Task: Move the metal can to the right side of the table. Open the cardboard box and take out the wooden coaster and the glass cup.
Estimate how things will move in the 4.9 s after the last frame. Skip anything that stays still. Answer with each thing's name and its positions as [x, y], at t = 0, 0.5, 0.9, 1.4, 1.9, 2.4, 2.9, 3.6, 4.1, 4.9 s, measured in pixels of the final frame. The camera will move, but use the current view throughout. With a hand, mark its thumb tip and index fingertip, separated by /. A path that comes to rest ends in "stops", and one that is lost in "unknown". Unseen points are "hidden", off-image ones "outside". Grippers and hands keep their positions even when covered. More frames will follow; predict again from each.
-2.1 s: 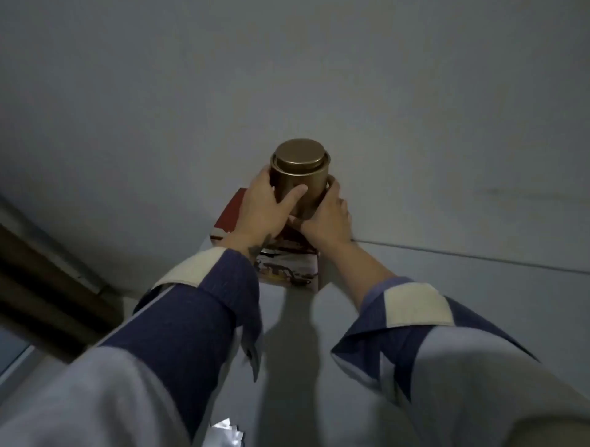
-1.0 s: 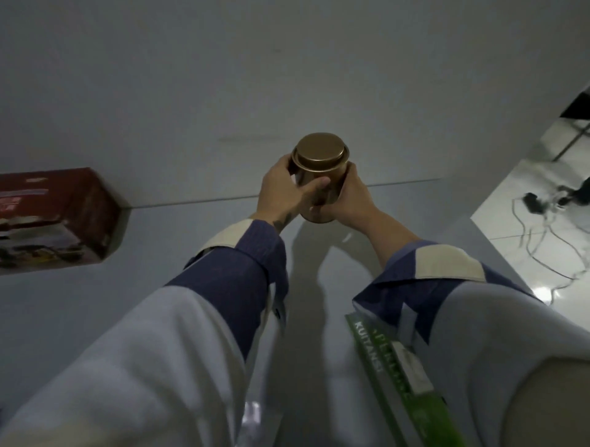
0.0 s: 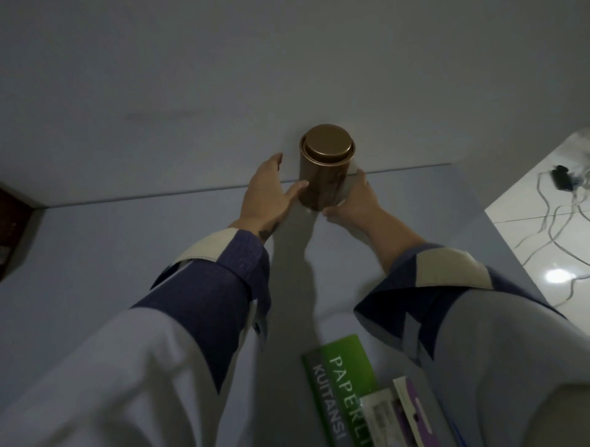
red cardboard box: [13, 230] [13, 230] [13, 230] outside outside outside outside outside outside outside
left hand: [308, 180]/[279, 150] [70, 269]/[53, 213] outside outside outside outside outside outside outside outside
right hand: [322, 215]/[358, 173] [142, 273]/[189, 223] outside outside outside outside outside outside outside outside

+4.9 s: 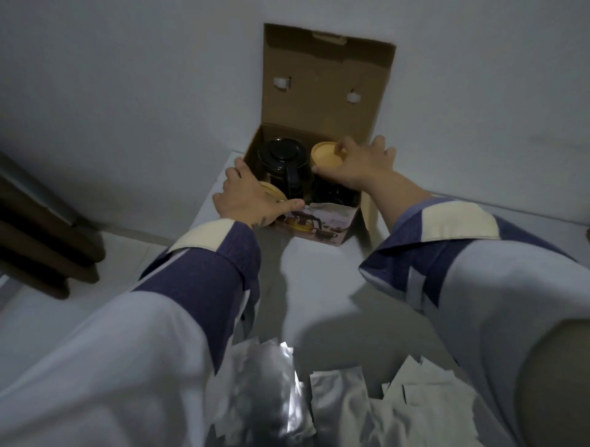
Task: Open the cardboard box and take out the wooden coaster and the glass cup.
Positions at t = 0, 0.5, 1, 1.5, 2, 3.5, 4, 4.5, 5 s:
round wooden coaster: [329, 157] [332, 156] [451, 181] [559, 231] [550, 231] stops
round wooden coaster: [271, 192] [271, 192] [271, 192] [271, 192] hidden [268, 194] [263, 192] [284, 157] [427, 214]
left hand: [303, 203]/[240, 157] [304, 202]/[242, 158] [382, 206]/[363, 165] [520, 288]/[487, 234] [509, 300]/[478, 242] [249, 181]/[246, 182] [240, 177]/[247, 173] [260, 153]/[257, 146] [412, 199]/[413, 191]
right hand: [314, 165]/[339, 151] [315, 167]/[337, 151] [424, 185]/[448, 180] [532, 239]/[556, 228] [530, 240]/[550, 227] [280, 188]/[274, 179] [280, 192]/[276, 191] [287, 143]/[293, 140] [455, 189]/[418, 200]

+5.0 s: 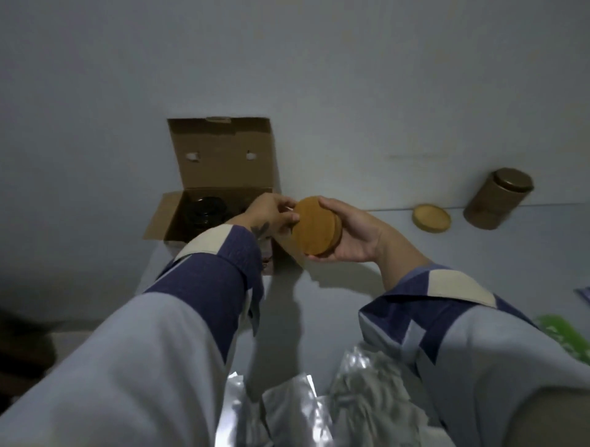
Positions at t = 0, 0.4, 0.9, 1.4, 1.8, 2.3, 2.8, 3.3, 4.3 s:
round wooden coaster: [315, 226] [382, 226] [372, 218] [376, 218] stops
glass cup with black handle: [252, 229] [252, 229] [252, 229] [252, 229] [252, 229] [252, 229] [248, 219] [300, 205] [401, 262]
left hand: [298, 217]/[301, 211] [361, 245]/[348, 224] [357, 276]/[343, 241] [346, 277]/[342, 247] [278, 219]/[285, 204] [226, 240]/[207, 209] [227, 243]/[208, 209] [221, 244]/[212, 208] [381, 315]/[349, 268]
right hand: [317, 203]/[302, 217] [367, 221]/[384, 223] [360, 226]/[373, 216] [365, 224]/[374, 210] [328, 212]/[322, 200] [236, 239]/[260, 221] [238, 232]/[261, 211] [281, 208]/[315, 187] [387, 273]/[410, 252]

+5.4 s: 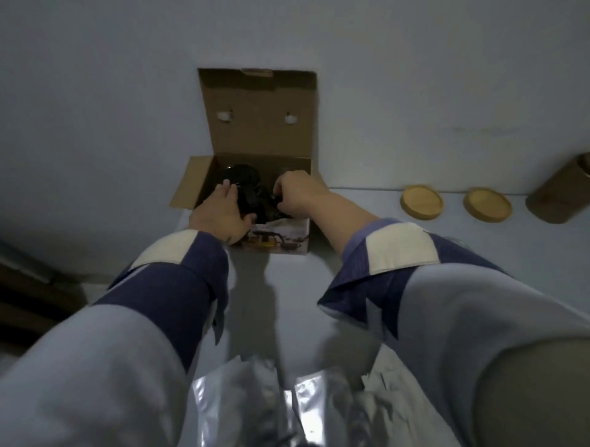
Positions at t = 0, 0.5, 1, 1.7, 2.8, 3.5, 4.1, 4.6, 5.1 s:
glass cup with black handle: hidden hidden [287, 203] [373, 208] [455, 300] hidden hidden hidden [453, 303]
glass cup with black handle: [290, 181] [290, 181] [290, 181] [290, 181] [290, 181] [290, 181] [284, 187] [302, 157] [442, 194]
left hand: [254, 210]/[231, 180] [256, 213]/[231, 178] [258, 216]/[233, 179] [311, 208]/[304, 176] [376, 317]/[362, 277] [261, 194]/[245, 170] [257, 202]/[240, 172] [257, 204]/[242, 174] [372, 248]/[371, 205]
right hand: [282, 202]/[278, 198] [281, 211]/[289, 205] [269, 211]/[286, 195] [355, 210]/[400, 192] [442, 308]/[483, 286] [303, 189]/[307, 175] [278, 198]/[295, 166] [288, 172]/[320, 135] [415, 206]/[459, 174]

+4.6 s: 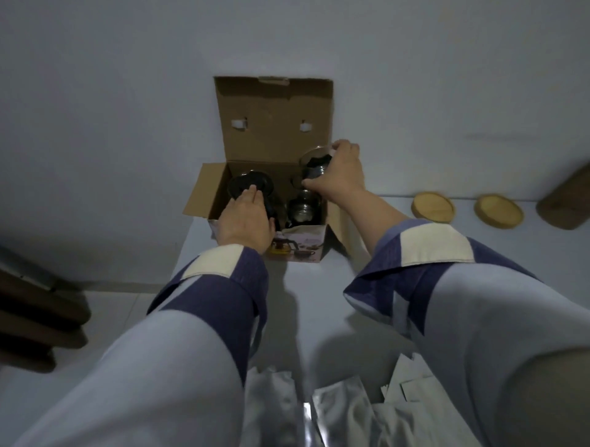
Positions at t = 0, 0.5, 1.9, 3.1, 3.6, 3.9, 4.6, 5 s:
glass cup with black handle: [317, 166] [453, 202] [529, 270] [523, 267] stops
glass cup with black handle: [305, 207] [305, 207] hidden hidden [296, 202] [295, 184] [441, 222] [564, 295]
left hand: [272, 213]/[257, 183] [388, 256]/[386, 214] [417, 300]/[410, 273] [266, 218]/[250, 188] [266, 217]/[251, 186] [266, 218]/[251, 187] [366, 249]/[354, 214] [429, 336]/[409, 299]
right hand: [302, 181]/[334, 144] [431, 215]/[474, 182] [530, 270]/[558, 233] [296, 210]/[300, 190] [297, 206]/[304, 180] [291, 203]/[302, 161] [416, 230]/[460, 201] [535, 302]/[581, 278]

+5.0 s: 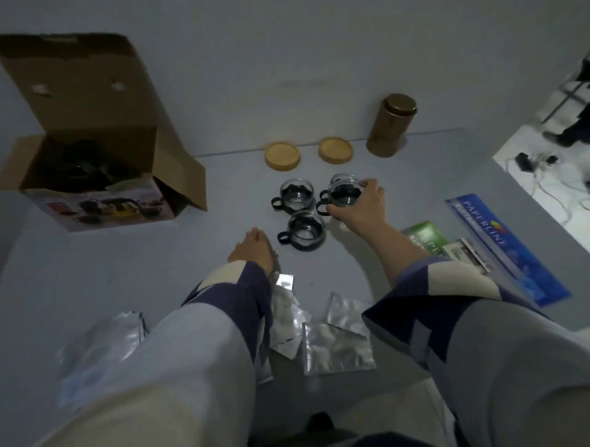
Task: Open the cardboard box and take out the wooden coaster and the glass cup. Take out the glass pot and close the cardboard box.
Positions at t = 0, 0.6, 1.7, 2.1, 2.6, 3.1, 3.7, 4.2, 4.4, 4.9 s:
red cardboard box: [97, 170] [97, 170] [97, 170] [97, 170] [97, 170] [97, 170] [97, 170] [93, 171] [62, 183] [41, 190]
glass cup with black handle: [344, 196] [357, 222] [352, 221] stops
glass pot with black lid and handle: [78, 164] [78, 164] [78, 164] [74, 158] [85, 146] [169, 111] [214, 161] stops
left hand: [270, 256]/[257, 232] [263, 269]/[255, 233] [92, 186]/[72, 157] [81, 185]/[38, 161] [80, 186]/[30, 159] [79, 183]/[26, 158] [81, 183]/[35, 157] [24, 197]/[29, 183] outside outside
right hand: [327, 206]/[360, 183] [338, 231]/[366, 211] [157, 172]/[155, 157] [74, 163]/[104, 168] [89, 142]/[106, 128] [172, 96]/[192, 86] [218, 163]/[237, 155] [172, 180]/[186, 187] unknown

